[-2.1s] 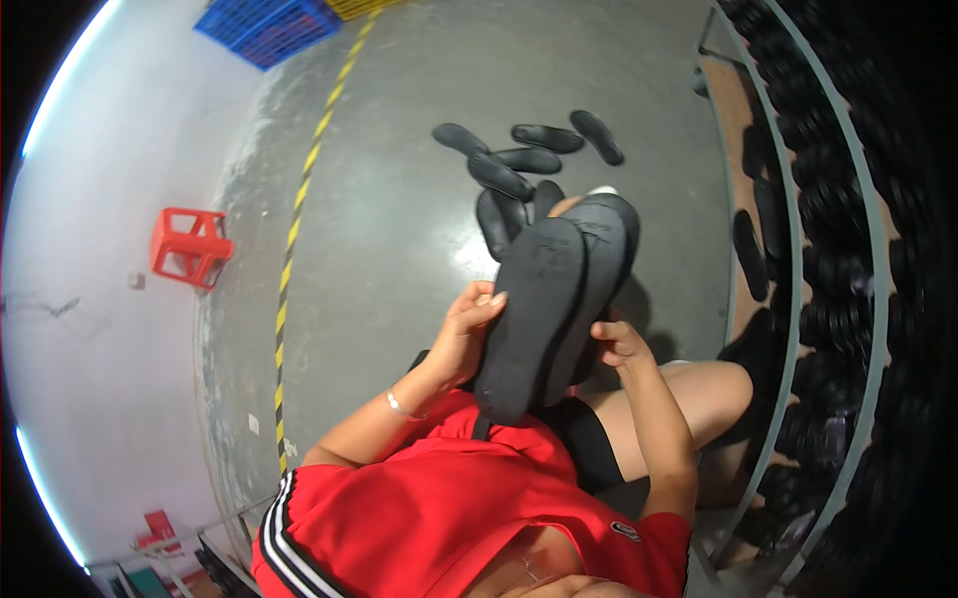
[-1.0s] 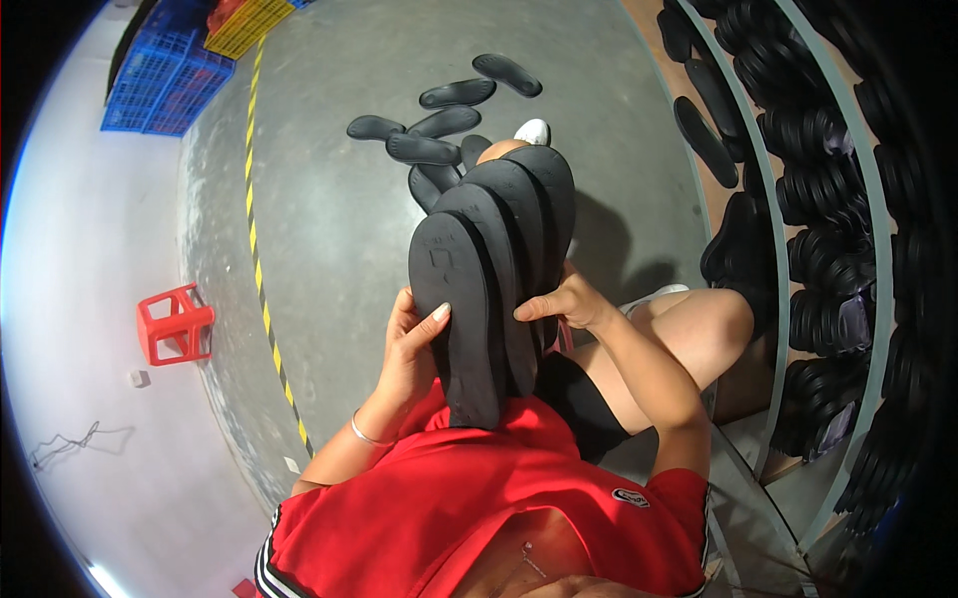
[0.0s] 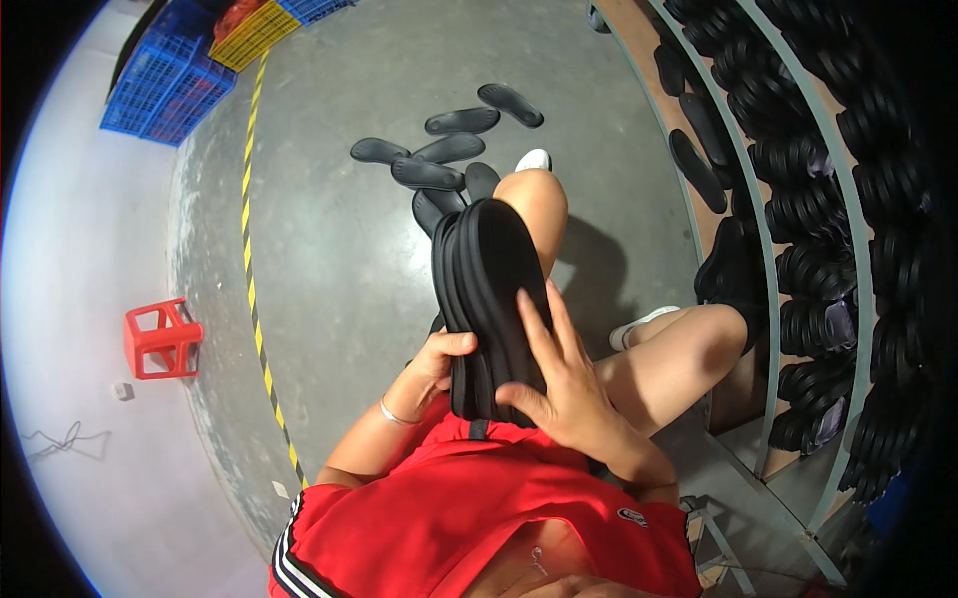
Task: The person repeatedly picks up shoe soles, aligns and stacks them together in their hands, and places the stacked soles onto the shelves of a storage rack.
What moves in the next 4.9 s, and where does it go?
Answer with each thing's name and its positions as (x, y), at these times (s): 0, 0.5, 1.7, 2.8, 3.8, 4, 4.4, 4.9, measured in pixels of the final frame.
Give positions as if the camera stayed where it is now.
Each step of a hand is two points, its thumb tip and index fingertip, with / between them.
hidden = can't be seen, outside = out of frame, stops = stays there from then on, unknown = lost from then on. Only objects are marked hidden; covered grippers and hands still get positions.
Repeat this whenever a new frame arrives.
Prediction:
stack of black shoe soles: (491, 311) (545, 282) (594, 287) (587, 328) (553, 312) (561, 333) (549, 339) (537, 340)
left hand: (467, 340)/(500, 312) (459, 322)/(503, 205) (537, 270)/(539, 234) (590, 368)/(566, 266) (556, 336)/(536, 259) (556, 355)/(550, 285) (544, 372)/(544, 291) (533, 387)/(532, 297)
right hand: (495, 394)/(529, 295) (566, 369)/(614, 281) (635, 323)/(683, 284) (612, 294)/(610, 258) (554, 365)/(626, 316) (561, 353)/(624, 319) (562, 366)/(606, 368) (533, 381)/(584, 363)

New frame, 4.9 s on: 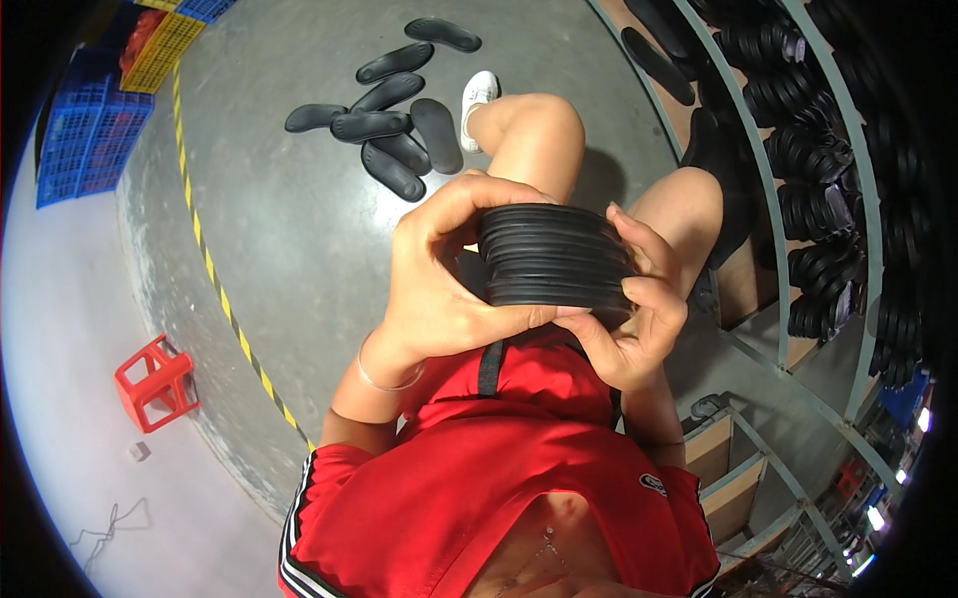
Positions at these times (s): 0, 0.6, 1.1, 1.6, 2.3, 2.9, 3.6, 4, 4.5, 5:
stack of black shoe soles: (554, 260) (511, 228) (522, 220) (357, 273) (344, 302) (476, 234) (479, 233) (513, 203) (538, 195) (578, 238)
black shoe sole: hidden hidden hidden (450, 175) (379, 245) stops
black shoe sole: hidden hidden hidden hidden hidden hidden (693, 181) (700, 258) (551, 189) hidden
left hand: (564, 319)/(536, 208) (487, 184)/(446, 118) (487, 211)/(481, 172) (318, 244)/(340, 238) (308, 286)/(327, 279) (467, 203)/(479, 207) (477, 216)/(459, 203) (519, 194)/(497, 174) (486, 156)/(514, 154) (504, 245)/(504, 199)
right hand: (557, 311)/(620, 276) (556, 313)/(535, 246) (568, 270)/(586, 236) (459, 203)/(469, 149) (369, 246)/(391, 219) (682, 215)/(685, 203) (702, 205)/(690, 212) (701, 280)/(697, 273) (562, 303)/(644, 228) (638, 287)/(651, 225)

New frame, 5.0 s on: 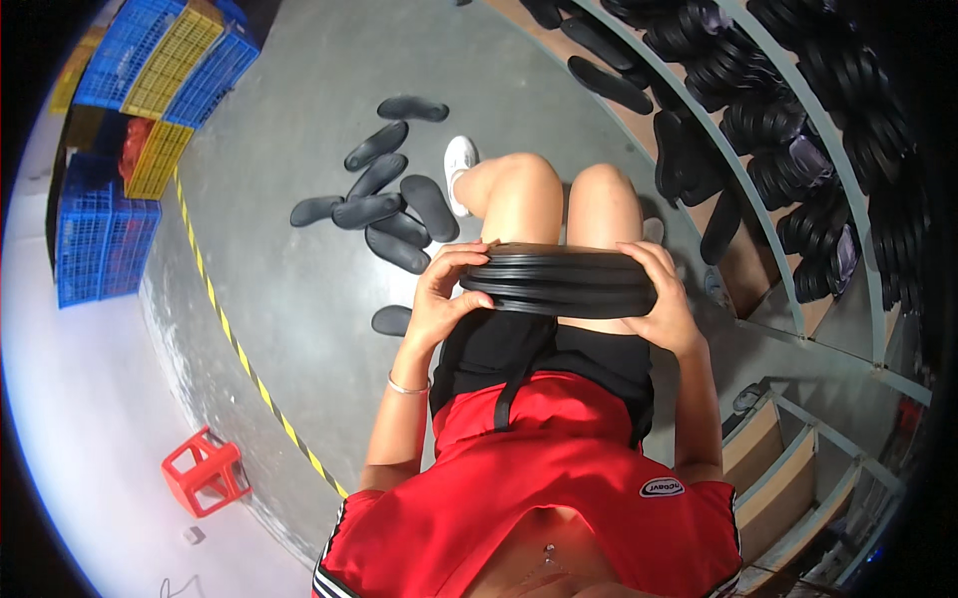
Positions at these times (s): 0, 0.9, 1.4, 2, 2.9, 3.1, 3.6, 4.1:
stack of black shoe soles: (558, 281) (564, 259) (496, 223) (533, 239) (546, 261) (552, 278) (514, 285) (522, 292)
left hand: (494, 303)/(486, 263) (523, 268)/(509, 224) (493, 262)/(437, 203) (554, 276)/(504, 207) (472, 272)/(438, 237) (467, 270)/(444, 237) (403, 233)/(450, 230) (423, 231)/(466, 241)
right hand: (626, 309)/(622, 249) (628, 278)/(643, 208) (552, 184)/(546, 139) (571, 208)/(559, 169) (617, 273)/(635, 204) (619, 298)/(640, 236) (604, 242)/(576, 265) (615, 258)/(589, 286)

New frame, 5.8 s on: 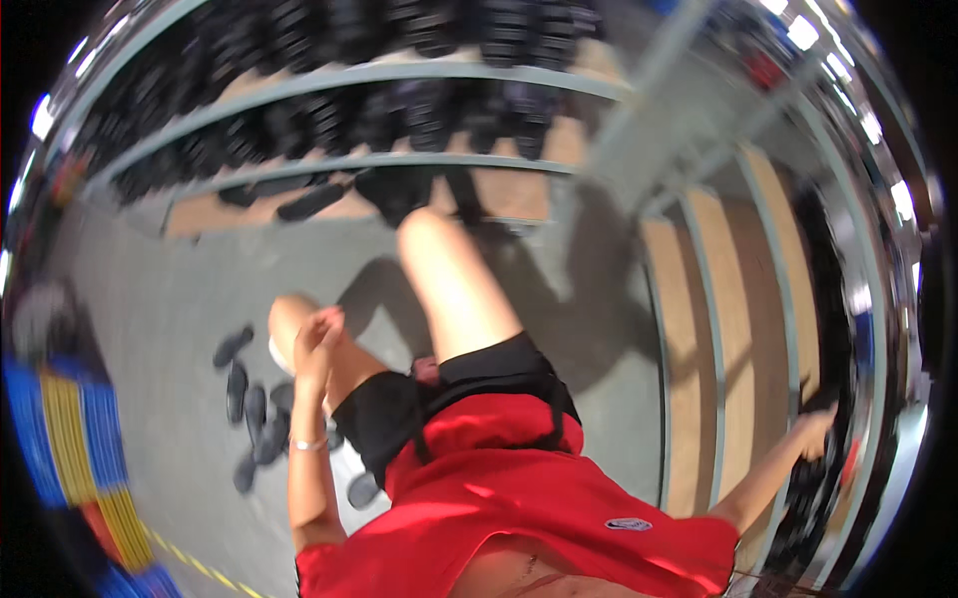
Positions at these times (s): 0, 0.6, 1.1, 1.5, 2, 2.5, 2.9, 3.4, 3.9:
left hand: (337, 326)/(335, 314) (325, 436)/(321, 431) (318, 477)/(316, 474) (297, 466)/(292, 460) (292, 474)/(291, 473) (296, 480)/(292, 478) (287, 477)/(287, 478) stops
right hand: (837, 396)/(822, 424) (415, 260)/(406, 244) (351, 344)/(341, 344) (425, 227)/(434, 224) (407, 194)/(424, 183) (321, 197)/(310, 178) (308, 181)/(306, 163) (339, 195)/(342, 174) (329, 195)/(346, 184)

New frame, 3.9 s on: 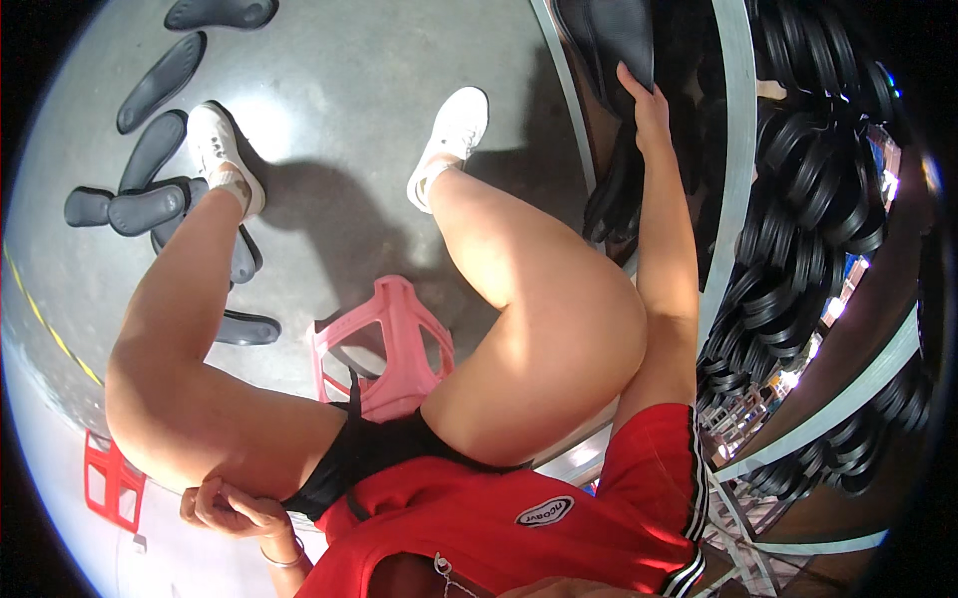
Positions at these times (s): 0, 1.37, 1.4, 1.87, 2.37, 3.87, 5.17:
stack of black shoe soles: (618, 37) (303, 332) (304, 333) (377, 367) (312, 362) (362, 375) (357, 538)
black shoe sole: hidden (652, 231) (642, 223) (661, 281) (428, 309) hidden hidden
left hand: (220, 488)/(216, 483) (277, 366)/(254, 292) (279, 367)/(258, 298) (367, 389)/(354, 329) (289, 391)/(286, 309) (365, 409)/(311, 344) (358, 533)/(303, 496)
right hand: (616, 71)/(628, 78) (617, 246)/(650, 229) (612, 245)/(653, 234) (642, 292)/(644, 283) (545, 446)/(539, 348) (668, 193)/(666, 164) (316, 581)/(248, 567)

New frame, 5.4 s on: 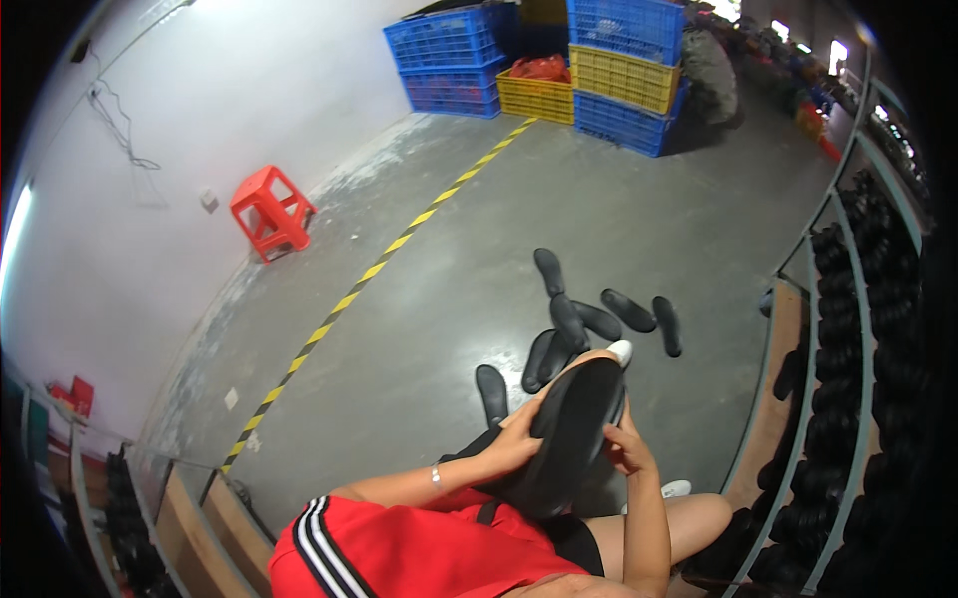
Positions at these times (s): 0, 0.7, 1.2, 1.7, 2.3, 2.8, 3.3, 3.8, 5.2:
stack of black shoe soles: (569, 434) (573, 401) (560, 409) (555, 424) (520, 414) (540, 402) (538, 405) (530, 455) (646, 456)
left hand: (556, 442)/(554, 402) (571, 439)/(555, 349) (563, 436)/(554, 372) (519, 400)/(551, 413) (496, 409)/(503, 409) (487, 404)/(500, 381) (497, 407)/(505, 390) (515, 417)/(540, 424) (613, 443)/(647, 389)
right hand: (601, 429)/(608, 387) (549, 426)/(611, 362) (548, 422)/(607, 367) (581, 415)/(571, 382) (559, 427)/(531, 419) (565, 433)/(556, 398) (551, 437)/(554, 406) (568, 404)/(555, 385) (652, 492)/(687, 483)

